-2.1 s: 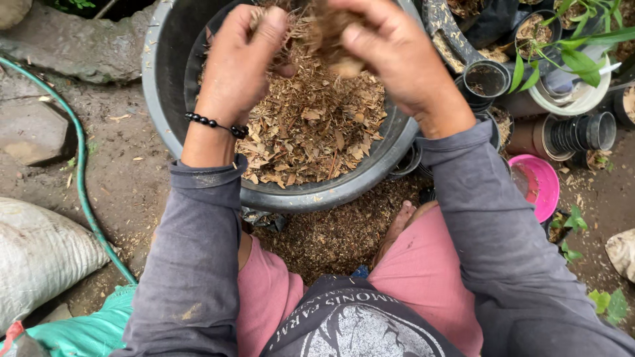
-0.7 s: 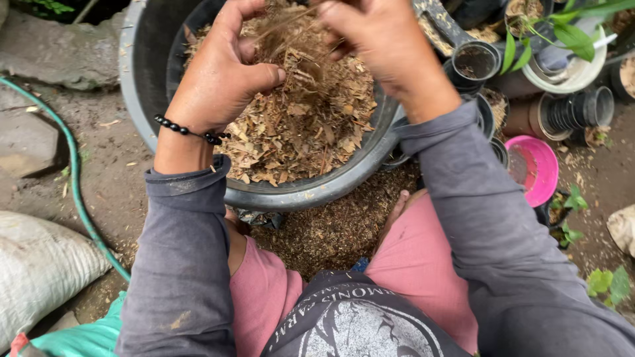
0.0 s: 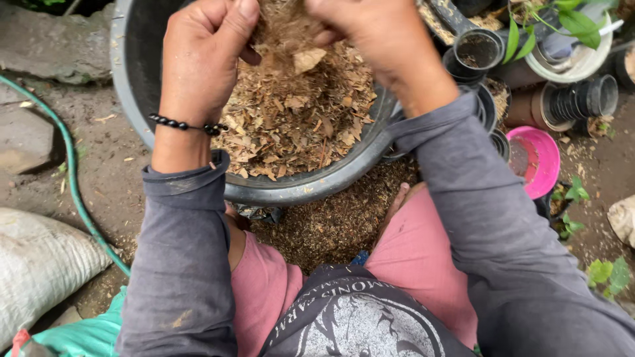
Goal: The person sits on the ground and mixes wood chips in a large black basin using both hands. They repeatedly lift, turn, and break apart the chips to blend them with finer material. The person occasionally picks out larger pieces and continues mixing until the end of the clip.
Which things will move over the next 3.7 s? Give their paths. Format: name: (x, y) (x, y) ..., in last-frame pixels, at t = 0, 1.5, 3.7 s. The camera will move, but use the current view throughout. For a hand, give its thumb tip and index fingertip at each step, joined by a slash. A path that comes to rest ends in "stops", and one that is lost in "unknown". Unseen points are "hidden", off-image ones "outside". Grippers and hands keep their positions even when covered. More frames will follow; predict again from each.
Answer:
clump of dried fern fibers: (283, 25) (293, 10) (242, 58)
left hand: (257, 3)/(265, 28) (277, 36)/(274, 16) (198, 4)/(214, 10)
right hand: outside (314, 14)/outside (285, 61)/(285, 46)

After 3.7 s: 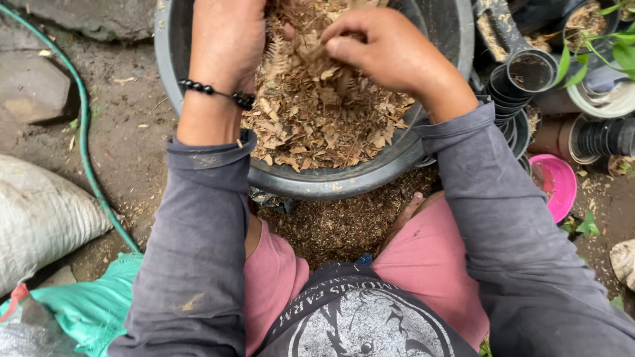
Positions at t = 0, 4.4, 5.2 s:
wood chip and dry leaf mix: (322, 104) (315, 84) (258, 106)
clump of dried fern fibers: (293, 35) hidden (68, 184)
left hand: outside (232, 13)/(238, 33) (16, 218)/(44, 203)
right hand: (337, 45)/(337, 28) (345, 125)/(316, 99) (349, 94)/(348, 55)

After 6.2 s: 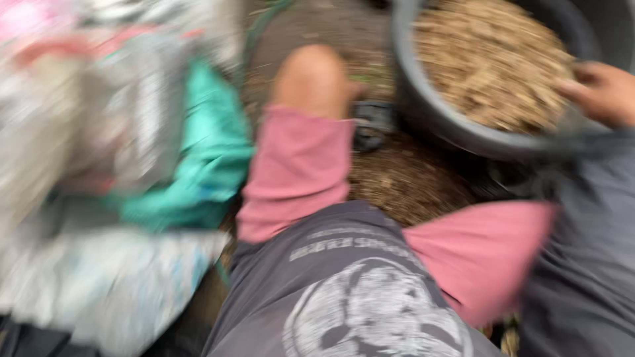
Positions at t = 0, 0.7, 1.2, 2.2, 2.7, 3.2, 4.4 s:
wood chip and dry leaf mix: (493, 64) (523, 84) (508, 68) (478, 105) (526, 70) (515, 86) (477, 108)
left hand: (75, 180)/(34, 168) (519, 30)/(494, 16) (497, 4)/(456, 13) (498, 29)/(456, 42) outside outside (509, 14)/(478, 33)

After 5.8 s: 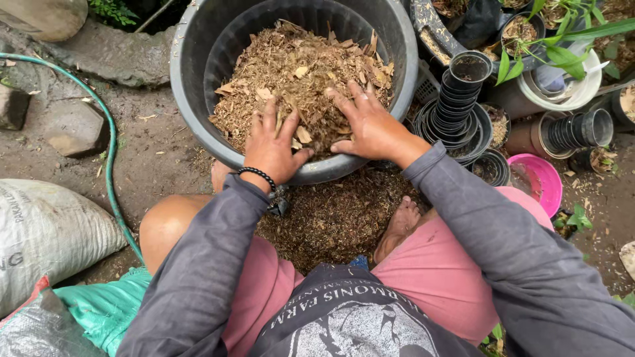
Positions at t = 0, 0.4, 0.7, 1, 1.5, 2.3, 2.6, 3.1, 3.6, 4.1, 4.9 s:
wood chip and dry leaf mix: (303, 89) (296, 80) (264, 68) (246, 72) (257, 59) (263, 76) (256, 100) stops
dry brown leaf piece: hidden hidden hidden hidden hidden hidden (272, 68) (276, 44) (272, 30) (274, 27) (280, 28)
left hand: (307, 154)/(297, 108) (307, 150)/(294, 103) (307, 146)/(299, 99) (285, 117)/(257, 74) (234, 100)/(226, 82) (167, 15)/(169, 30) (206, 31)/(199, 40) (276, 49)/(271, 52) (269, 32)/(269, 55) (277, 44)/(267, 37) (280, 38)/(278, 57)
right hand: (334, 152)/(330, 88) (331, 127)/(308, 80) (313, 71)/(277, 24) (294, 34)/(305, 6) (264, 115)/(262, 92) (251, 112)/(239, 80) (282, 72)/(283, 70) (276, 53)/(271, 46) (274, 50)/(269, 21) (284, 34)/(291, 37) (291, 46)/(291, 45)

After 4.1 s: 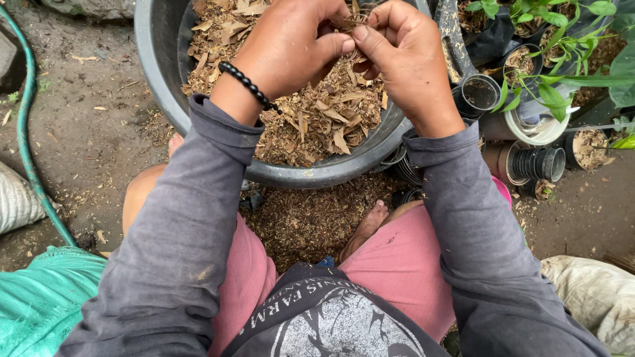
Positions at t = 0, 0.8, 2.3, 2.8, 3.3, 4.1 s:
wood chip and dry leaf mix: (308, 104) (308, 104) (308, 104) (308, 104) (302, 86) (302, 94)
left hand: (353, 44)/(341, 30) (350, 34)/(339, 53) (334, 6)/(328, 13) outside/(335, 15) outside (323, 7)/(316, 16)
right hand: (360, 33)/(364, 37) (368, 51)/(369, 49) (353, 39)/(361, 44) (347, 31)/(346, 49) (332, 110)/(335, 87) (371, 11)/(373, 46)

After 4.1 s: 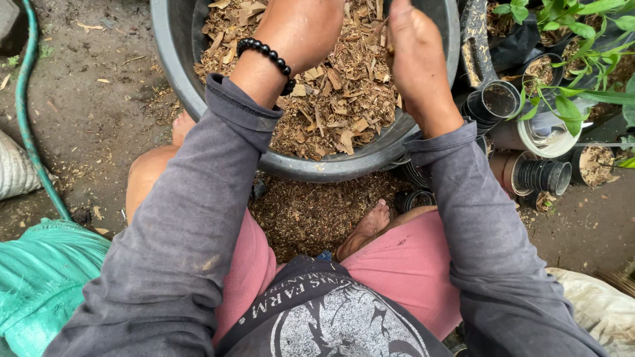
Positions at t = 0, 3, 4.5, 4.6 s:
left hand: outside/(340, 4) (244, 21)/(235, 21) (384, 1)/(370, 5) outside/(373, 4)

